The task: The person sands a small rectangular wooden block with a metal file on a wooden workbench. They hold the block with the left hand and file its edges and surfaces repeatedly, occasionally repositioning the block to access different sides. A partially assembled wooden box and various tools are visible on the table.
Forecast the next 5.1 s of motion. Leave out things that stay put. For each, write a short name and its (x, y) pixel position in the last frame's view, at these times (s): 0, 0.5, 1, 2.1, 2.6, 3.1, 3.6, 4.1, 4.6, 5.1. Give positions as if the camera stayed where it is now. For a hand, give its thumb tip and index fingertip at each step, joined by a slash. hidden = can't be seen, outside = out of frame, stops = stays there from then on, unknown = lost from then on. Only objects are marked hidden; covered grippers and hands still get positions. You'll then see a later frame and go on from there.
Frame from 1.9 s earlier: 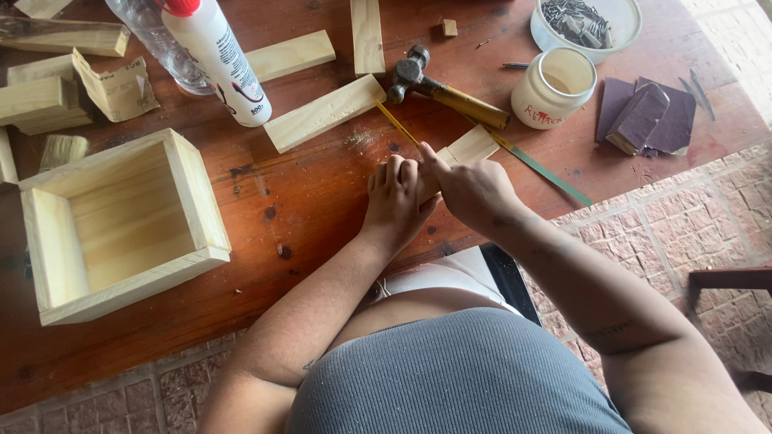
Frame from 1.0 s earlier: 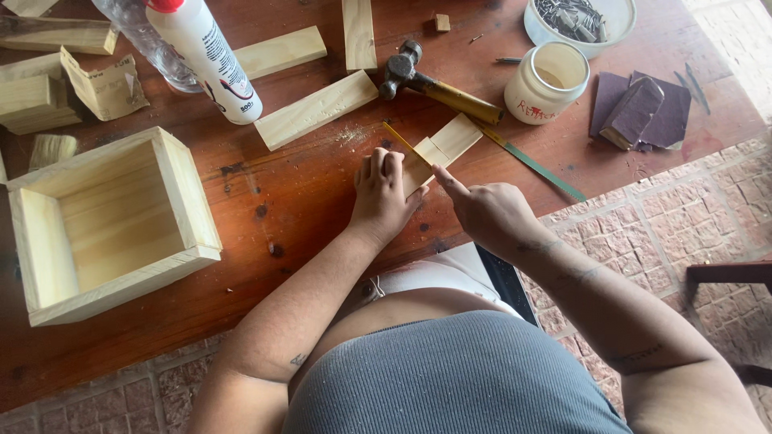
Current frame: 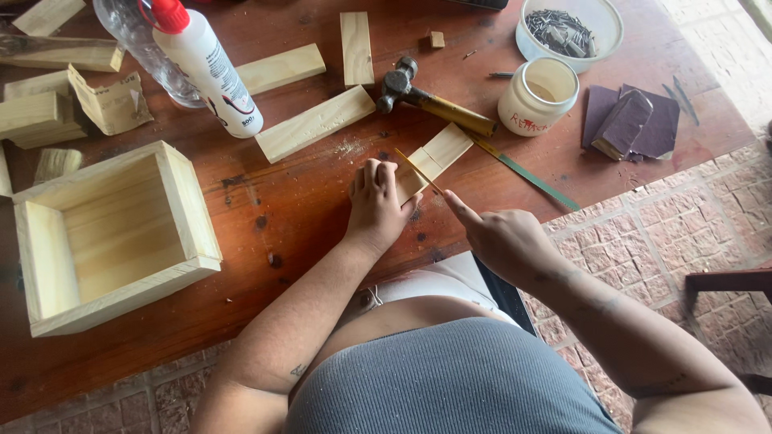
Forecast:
thin yellow hacksaw blade: (425, 176) (395, 146) (423, 175) (403, 158) (398, 150) (427, 182) (394, 143) (436, 197) (415, 155) (394, 148)
small wooden block: (409, 177) (409, 181) (411, 179) (409, 180) (409, 181) (410, 181) (417, 194) (411, 182) stops
left hand: (416, 199)/(396, 171) (421, 199)/(399, 176) (420, 201)/(400, 175) (418, 203)/(397, 175) (420, 200)/(399, 176) (419, 203)/(399, 176) (425, 213)/(405, 189) (419, 204)/(398, 175) stops
right hand: (477, 230)/(450, 191) (443, 191)/(423, 167) (473, 227)/(448, 192) (453, 205)/(429, 174) (444, 197)/(422, 167) (479, 238)/(453, 200) (436, 193)/(415, 154) (487, 258)/(459, 219) (458, 208)/(440, 176) (435, 190)/(419, 169)

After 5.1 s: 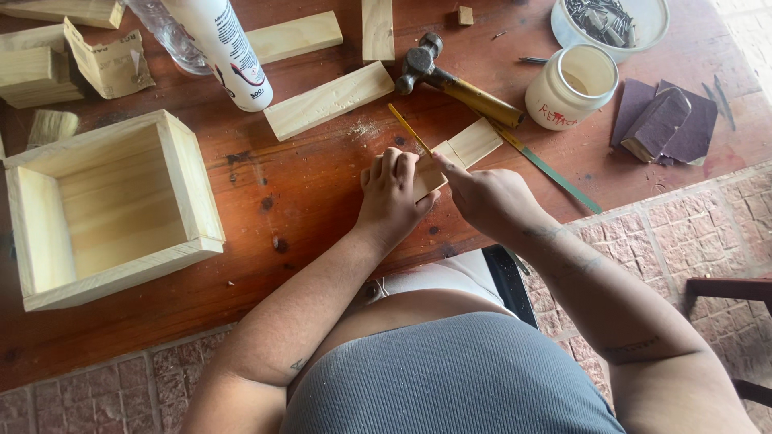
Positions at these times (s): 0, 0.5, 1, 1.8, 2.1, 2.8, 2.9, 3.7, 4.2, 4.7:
thin yellow hacksaw blade: (415, 135) (417, 134) (466, 173) (409, 124) (409, 127) (469, 196) (469, 196) (450, 181) (448, 171) (445, 176)
small wooden block: (426, 172) (429, 173) (427, 173) (426, 176) (426, 176) (426, 172) (426, 172) (409, 153) stops
flat pale wooden plank: (469, 145) (469, 145) (469, 145) (469, 145) (469, 145) (469, 145) (469, 145) (456, 136) stops
left hand: (434, 193)/(415, 164) (437, 195)/(416, 164) (438, 193)/(414, 166) (433, 196)/(414, 165) (435, 195)/(415, 166) (434, 194)/(416, 163) (435, 194)/(416, 161) (421, 172)/(403, 138) (416, 181)/(400, 141) (415, 179)/(399, 143)
right hand: (456, 183)/(441, 160) (456, 188)/(439, 160) (506, 234)/(486, 194) (447, 172)/(428, 141) (447, 178)/(430, 153) (512, 248)/(494, 208) (510, 249)/(495, 205) (488, 251)/(469, 211) (488, 237)/(469, 202) (487, 240)/(467, 203)

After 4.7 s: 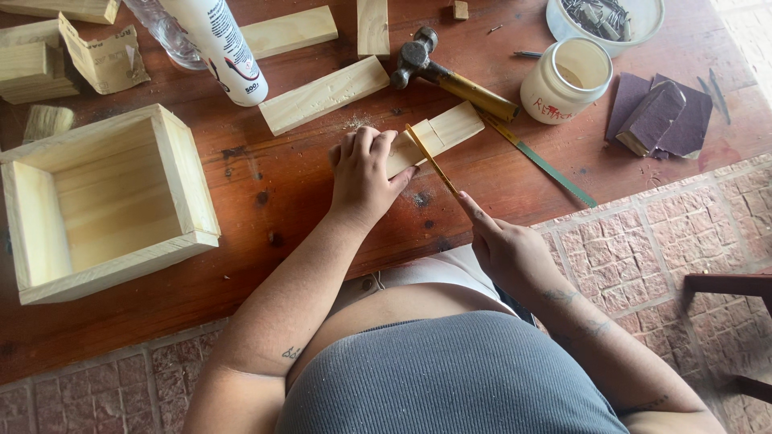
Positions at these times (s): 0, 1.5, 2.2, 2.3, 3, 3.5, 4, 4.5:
thin yellow hacksaw blade: (438, 169) (460, 156) (480, 198) (481, 198) (464, 161) (483, 207) (473, 185) (477, 193)
small wooden block: (403, 149) (455, 187) stops
flat pale wooden plank: (449, 128) (509, 173) (517, 173) stops
left hand: (409, 173)/(392, 136) (454, 215)/(443, 181) stops
right hand: (479, 232)/(460, 196) (489, 230)/(479, 193) (511, 269)/(498, 234) (512, 269)/(498, 233) (492, 234)/(480, 196) (515, 282)/(499, 243) (502, 255)/(489, 219) (508, 269)/(493, 231)

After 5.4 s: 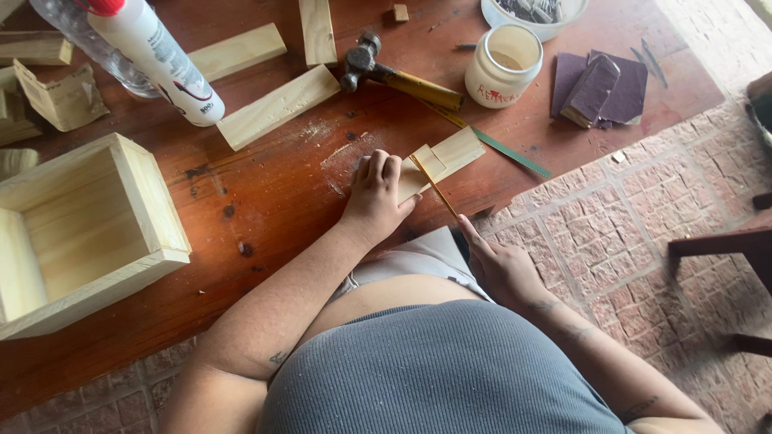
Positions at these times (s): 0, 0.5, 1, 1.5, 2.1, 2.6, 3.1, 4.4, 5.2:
thin yellow hacksaw blade: (438, 192) (436, 191) (437, 190) (439, 193) (406, 146) (441, 198) (440, 195) (409, 153) (360, 178)
small wooden block: (410, 174) (407, 173) (407, 172) (408, 174) (410, 179) (412, 176) (411, 176) (381, 133) (347, 170)
flat pale wooden plank: (452, 152) (452, 152) (452, 152) (452, 152) (452, 152) (452, 152) (452, 152) (410, 140) (350, 122)
left hand: (416, 201)/(397, 170) (412, 200)/(395, 169) (413, 198)/(395, 167) (413, 199)/(395, 168) (417, 203)/(398, 169) (416, 204)/(399, 171) (414, 202)/(399, 170) (368, 154)/(365, 137) (342, 191)/(329, 169)
right hand: (478, 257)/(459, 223) (476, 250)/(455, 221) (476, 252)/(457, 220) (480, 254)/(461, 222) (440, 210)/(422, 173) (481, 261)/(462, 228) (479, 255)/(460, 227) (447, 211)/(429, 177) (419, 234)/(386, 199)

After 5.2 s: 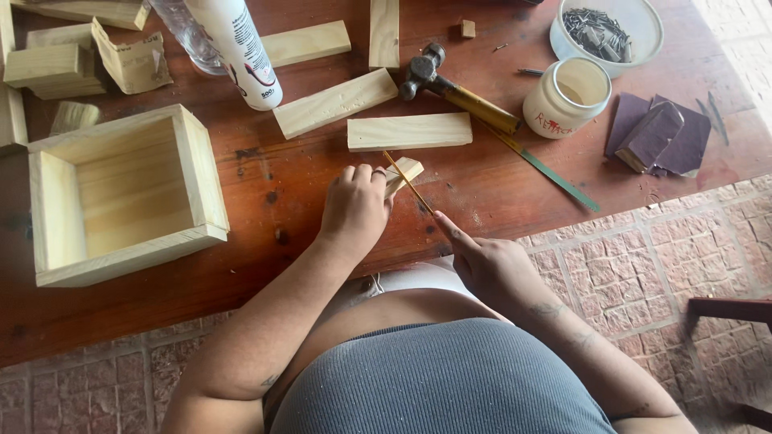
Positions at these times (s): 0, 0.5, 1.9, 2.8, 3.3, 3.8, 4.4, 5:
thin yellow hacksaw blade: (414, 189) (416, 189) (398, 170) (380, 151) (407, 178) (375, 143) (437, 208) (384, 154)
left hand: (388, 197)/(379, 174) (387, 189)/(381, 167) (385, 183)/(371, 174) stops
right hand: (463, 255)/(437, 215) (463, 253)/(436, 216) (448, 235)/(425, 193) (434, 206)/(410, 172) (465, 240)/(438, 200) (422, 202)/(400, 167) (496, 269)/(467, 230) (436, 208)/(409, 176)

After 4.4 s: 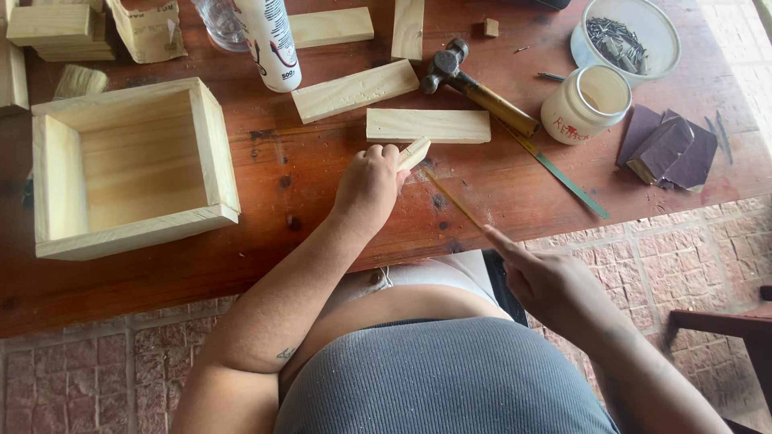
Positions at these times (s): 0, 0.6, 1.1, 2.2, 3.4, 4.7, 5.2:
thin yellow hacksaw blade: (458, 204) (409, 146) (399, 139) (423, 137) (377, 119) (371, 113) (381, 121)
right hand: (514, 268)/(487, 228) (457, 204)/(433, 170) (448, 199)/(427, 162) (472, 209)/(449, 168) (430, 177)/(404, 137) (419, 165)/(401, 133) (437, 186)/(411, 144)

